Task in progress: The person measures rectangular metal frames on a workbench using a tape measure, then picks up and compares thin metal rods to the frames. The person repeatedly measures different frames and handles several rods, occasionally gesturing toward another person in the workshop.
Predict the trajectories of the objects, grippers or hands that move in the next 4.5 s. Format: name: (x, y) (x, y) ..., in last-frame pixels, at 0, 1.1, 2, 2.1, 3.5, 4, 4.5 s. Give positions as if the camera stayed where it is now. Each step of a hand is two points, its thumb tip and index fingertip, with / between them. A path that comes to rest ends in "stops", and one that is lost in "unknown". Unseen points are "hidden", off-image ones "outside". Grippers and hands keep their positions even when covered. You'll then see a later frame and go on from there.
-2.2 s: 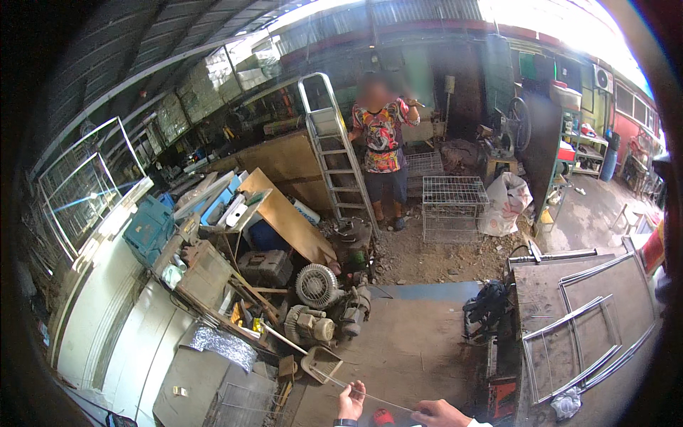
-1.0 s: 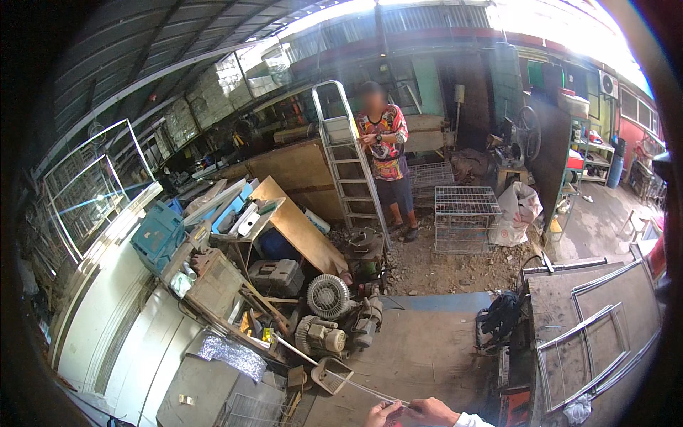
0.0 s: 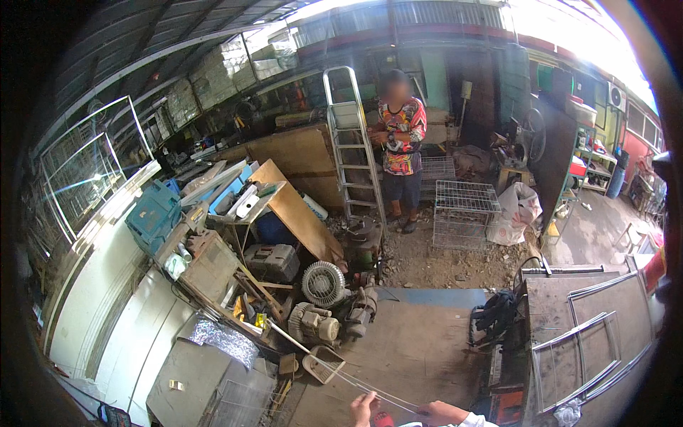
rectangular metal wire frame: (374, 392) (344, 425) (339, 424) (338, 424) (345, 426) (355, 386) (414, 365)
left hand: (372, 394)/(374, 395) (342, 417)/(353, 418) (339, 417)/(350, 417) (341, 416)/(351, 417) (333, 425)/(340, 421) (345, 388)/(350, 386) (397, 345)/(404, 344)
right hand: (416, 417)/(415, 415) (399, 420)/(398, 418) (390, 415)/(389, 412) (391, 414)/(389, 412) (396, 415)/(391, 411) (412, 407)/(413, 405) (464, 420)/(462, 419)

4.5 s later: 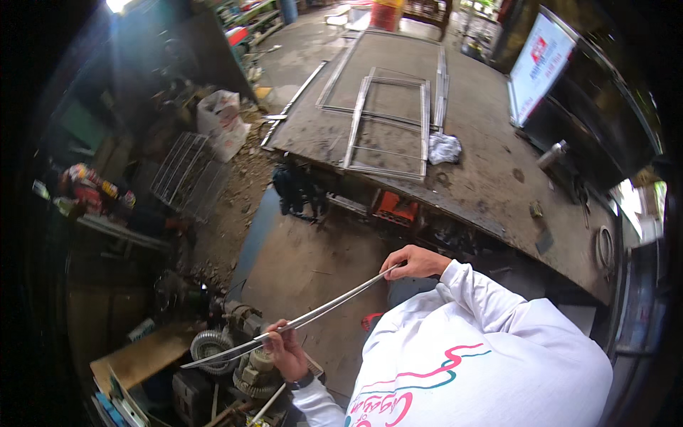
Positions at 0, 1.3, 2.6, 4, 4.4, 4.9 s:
rectangular metal wire frame: (299, 322) (491, 134) (481, 156) stops
yellow and black tape measure: (536, 210) (536, 210) (490, 193) (518, 233) (512, 230) (511, 231)
left hand: (270, 337)/(271, 327) (449, 171)/(443, 174) (476, 185)/(476, 194) (438, 210)/(448, 184) (434, 208)/(444, 185) (436, 198)/(442, 191)
right hand: (389, 276)/(388, 276) (541, 177)/(532, 174) (499, 188)/(490, 185) (520, 228)/(519, 222) (513, 226)/(512, 219) (512, 228)/(512, 222)

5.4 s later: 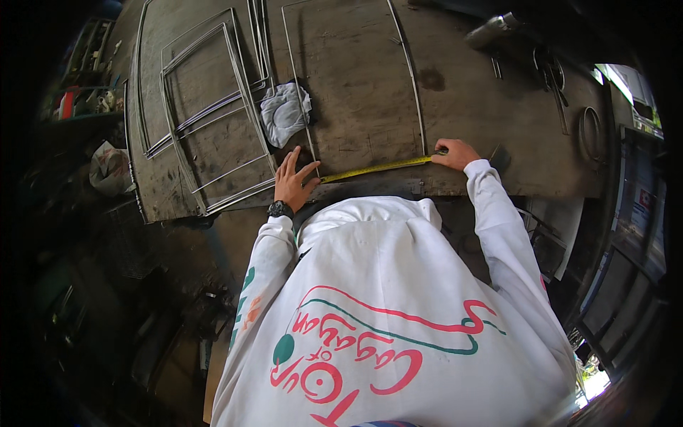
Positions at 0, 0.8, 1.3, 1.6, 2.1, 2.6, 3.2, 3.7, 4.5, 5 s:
right hand: (434, 159)/(439, 149) (435, 159)/(445, 151) (432, 161)/(448, 149) (431, 161)/(448, 149) (432, 160)/(449, 148) (434, 159)/(449, 148) (435, 160)/(446, 148) (435, 158)/(445, 147) (434, 164)/(448, 153) (437, 157)/(452, 147)

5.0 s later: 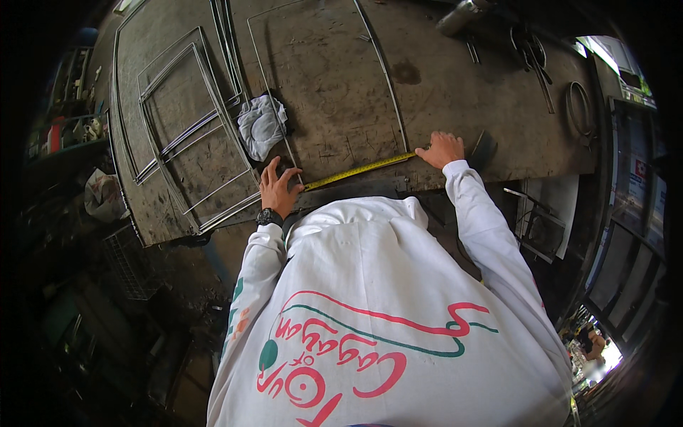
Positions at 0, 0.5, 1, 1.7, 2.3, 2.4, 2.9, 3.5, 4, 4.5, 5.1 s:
yellow and black tape measure: (426, 151) (426, 150) (426, 151) (427, 150) (427, 150) (427, 149) (428, 148) (438, 100) (391, 7) (388, 12) (357, 8)
right hand: (420, 151)/(436, 139) (420, 152)/(436, 138) (421, 151)/(435, 139) (419, 151)/(433, 139) (420, 151)/(435, 141) (419, 148)/(434, 139) (421, 155)/(434, 141) (426, 106)/(433, 100) (381, 11)/(390, 3) (377, 14)/(387, 4) (351, 11)/outside

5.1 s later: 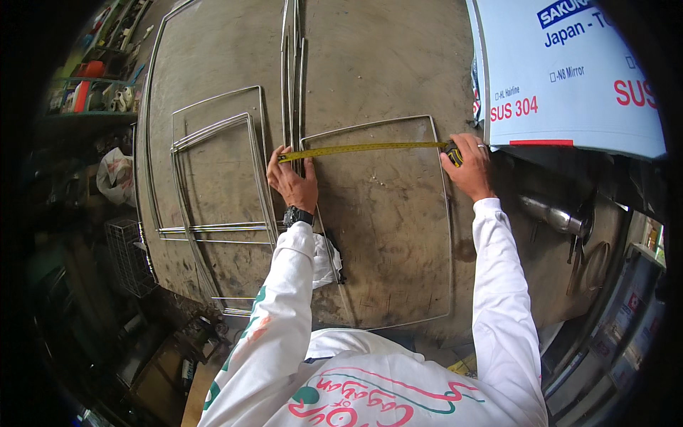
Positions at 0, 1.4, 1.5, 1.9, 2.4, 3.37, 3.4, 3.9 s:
rectangular metal wire frame: (382, 227) (383, 228) (383, 226) (384, 225) (385, 225) (387, 245) stops
yellow and black tape measure: (455, 155) (449, 111) (448, 112) (454, 125) (456, 125) (445, 310) (450, 310) hidden
right hand: (447, 154)/(454, 139) (438, 112)/(445, 104) (434, 113)/(441, 108) (433, 111)/(444, 109) (448, 134)/(448, 108) (454, 300)/(465, 282) (456, 302)/(468, 285) (463, 289)/(473, 279)

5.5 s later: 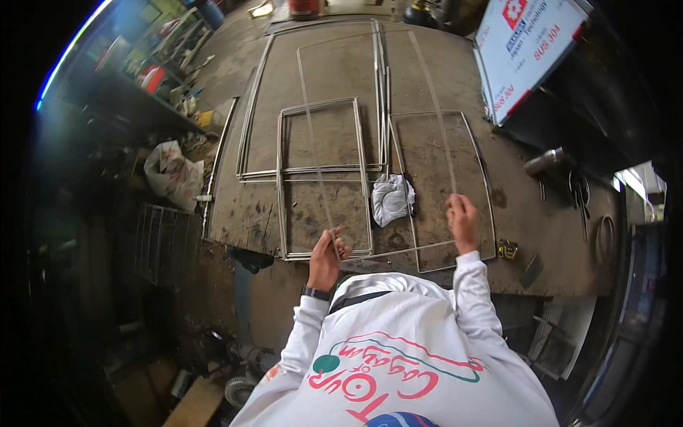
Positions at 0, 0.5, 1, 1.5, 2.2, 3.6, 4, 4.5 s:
rectangular metal wire frame: (379, 144) (439, 126) (415, 132) (417, 112) (409, 125) (418, 168) stops
left hand: (322, 232)/(339, 228) (372, 170)/(378, 163) (366, 174)/(372, 176) (359, 179)/(365, 188) (346, 160)/(355, 173) (329, 138)/(340, 143) (331, 142)/(341, 148) (332, 145)/(341, 151)
right hand: (456, 195)/(450, 204) (514, 213)/(506, 227) (503, 208)/(498, 220) (509, 223)/(498, 237) (511, 216)/(498, 228) (539, 219)/(519, 219) (535, 223)/(519, 223) (533, 220)/(518, 219)

